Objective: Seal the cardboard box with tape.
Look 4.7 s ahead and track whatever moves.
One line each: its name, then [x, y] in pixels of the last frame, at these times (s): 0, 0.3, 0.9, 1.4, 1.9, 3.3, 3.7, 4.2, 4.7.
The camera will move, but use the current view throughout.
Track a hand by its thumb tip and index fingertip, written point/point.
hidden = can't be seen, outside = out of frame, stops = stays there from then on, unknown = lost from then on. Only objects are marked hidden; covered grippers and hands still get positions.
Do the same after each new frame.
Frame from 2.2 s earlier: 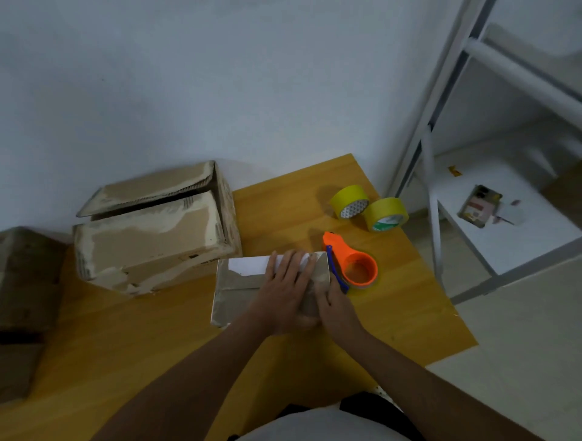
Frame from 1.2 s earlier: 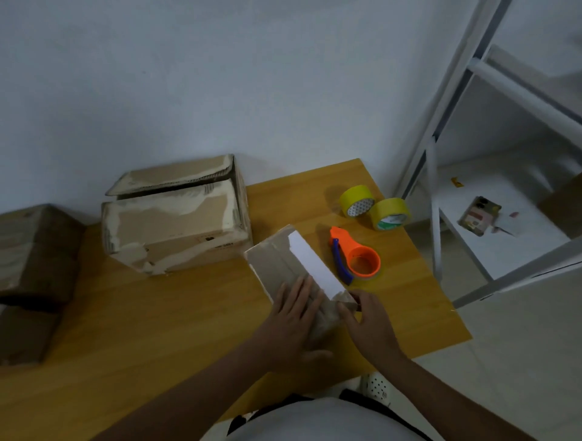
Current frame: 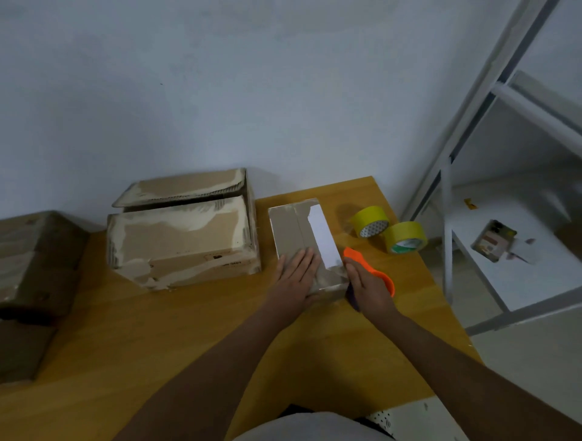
orange and blue tape dispenser: [368, 273] [366, 276] [383, 271] [384, 262] [356, 275] [382, 276] [399, 278] [411, 268] [416, 260]
left hand: [321, 293]/[316, 254] [319, 286]/[315, 246] [318, 289]/[313, 248] [326, 243]/[334, 262] [308, 257]/[315, 261] [267, 262]/[265, 277] [276, 275]/[275, 286] [279, 284]/[281, 292] [274, 280]/[265, 291]
right hand: [347, 267]/[343, 255] [357, 292]/[367, 273] [398, 270]/[396, 266] [396, 238]/[387, 249] [363, 251]/[356, 254] [383, 261]/[374, 258] [399, 260]/[402, 263] [406, 253]/[415, 253] [414, 246]/[419, 245]

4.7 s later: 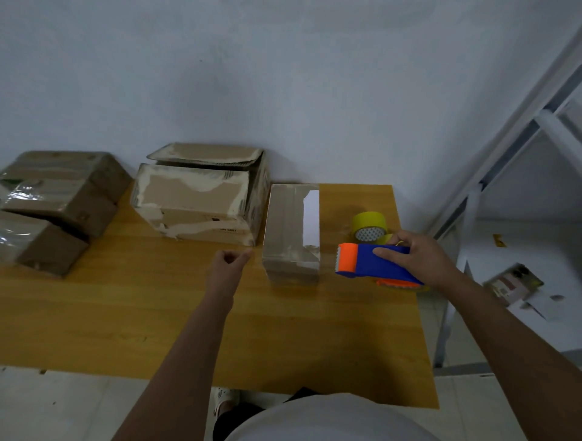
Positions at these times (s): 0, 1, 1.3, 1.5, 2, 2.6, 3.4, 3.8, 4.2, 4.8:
orange and blue tape dispenser: [377, 264] [370, 256] [370, 258] [370, 258] [371, 257] [377, 255] [376, 262] [377, 264] [388, 277] [374, 286]
left hand: [250, 249]/[241, 256] [263, 252]/[243, 259] [263, 253]/[245, 260] [263, 253]/[245, 260] [301, 271]/[304, 246] [323, 270]/[328, 243] [332, 244]/[334, 243] [333, 244]/[329, 250] [331, 242]/[328, 251] [315, 248]/[319, 270]
right hand: [378, 249]/[389, 253] [370, 245]/[381, 247] [369, 247]/[382, 249] [370, 247]/[382, 250] [370, 247]/[383, 249] [378, 246]/[388, 250] [380, 258]/[389, 256] [379, 257]/[392, 262] [387, 286]/[398, 281] [329, 273]/[319, 270]

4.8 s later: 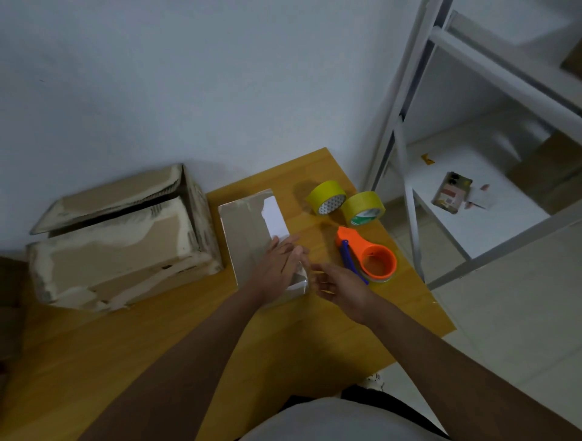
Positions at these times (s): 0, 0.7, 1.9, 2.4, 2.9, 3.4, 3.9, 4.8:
left hand: [296, 248]/[307, 266] [296, 248]/[307, 262] [304, 284]/[289, 252] [304, 281]/[289, 250] [300, 283]/[289, 251] [302, 281]/[289, 251] [300, 282]/[293, 251] [230, 310]/[234, 312]
right hand: [319, 265]/[307, 267] [315, 271]/[318, 277] [317, 268]/[319, 279] [312, 261]/[317, 274] [304, 261]/[307, 265] [303, 285]/[304, 259] [304, 283]/[303, 253] [255, 302]/[243, 271]

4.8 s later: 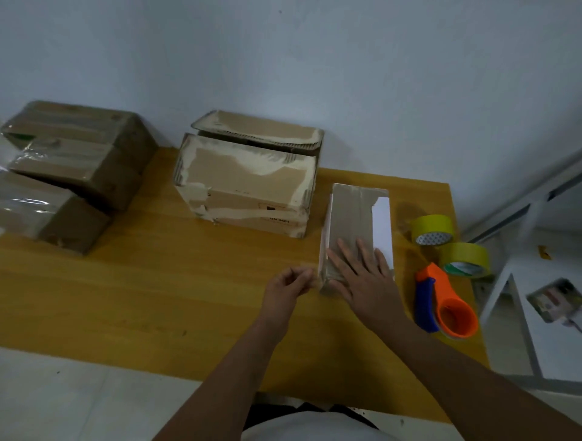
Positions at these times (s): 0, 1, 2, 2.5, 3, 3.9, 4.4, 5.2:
small cardboard box with white label: [357, 238] [357, 238] [357, 238] [357, 238] [357, 238] [355, 240] [348, 281] [363, 267]
left hand: [310, 274]/[313, 278] [278, 274]/[287, 281] [320, 266]/[324, 270] [308, 266]/[316, 262] [322, 291]/[325, 262] [333, 259]/[328, 234] [321, 313]/[360, 270] [342, 254]/[344, 231]
right hand: [333, 281]/[335, 249] [332, 280]/[334, 249] [332, 279]/[334, 249] [332, 279]/[334, 249] [332, 279]/[334, 250] [379, 258]/[378, 242] [408, 270]/[421, 254] [401, 305]/[407, 289]

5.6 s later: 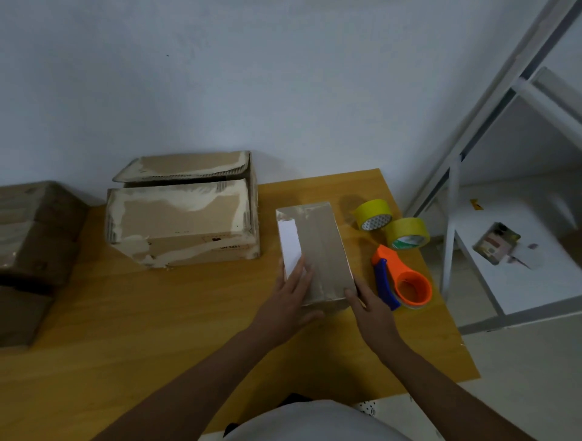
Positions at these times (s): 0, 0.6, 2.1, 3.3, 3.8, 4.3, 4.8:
small cardboard box with white label: [315, 256] [304, 236] stops
orange and blue tape dispenser: [399, 277] [398, 276] [351, 273] [384, 260] [386, 253] [401, 256] [396, 266]
left hand: [323, 312]/[313, 265] [311, 280]/[304, 237] [304, 263]/[313, 265] [265, 250]/[269, 258] [266, 242]/[269, 254] [250, 253]/[254, 265] [259, 268]/[262, 278]
right hand: [348, 289]/[350, 271] [391, 275]/[397, 262] [370, 256]/[369, 267] [391, 241]/[381, 240] [411, 234]/[411, 238] [419, 234]/[403, 234] [405, 253]/[393, 250]

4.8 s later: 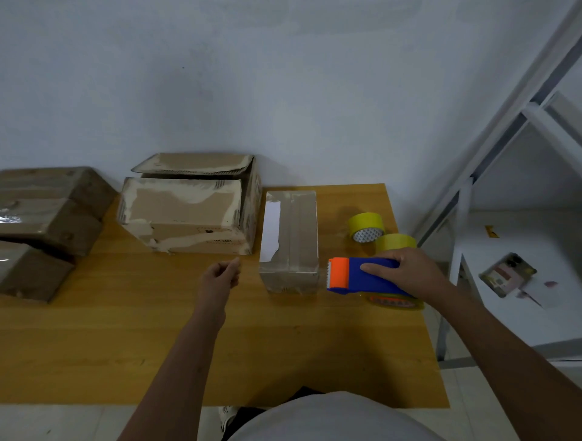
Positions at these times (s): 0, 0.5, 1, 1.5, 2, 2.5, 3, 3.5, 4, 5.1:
orange and blue tape dispenser: [371, 278] [367, 268] [365, 266] [364, 267] [369, 267] [372, 268] [397, 275] [372, 272] [387, 273] [372, 295]
left hand: [237, 261]/[239, 270] [256, 263]/[246, 267] [267, 264]/[249, 270] [269, 263]/[231, 263] [306, 299]/[313, 265] [328, 254]/[334, 237] [330, 253]/[335, 237] [330, 253]/[336, 236] [329, 254]/[334, 241] [320, 260]/[332, 254]
right hand: [366, 263]/[364, 260] [362, 255]/[364, 251] [360, 257]/[363, 252] [359, 256]/[362, 253] [366, 258]/[368, 253] [367, 262]/[368, 253] [394, 271]/[391, 257] [369, 263]/[376, 260] [394, 268]/[404, 266] [338, 288]/[334, 294]

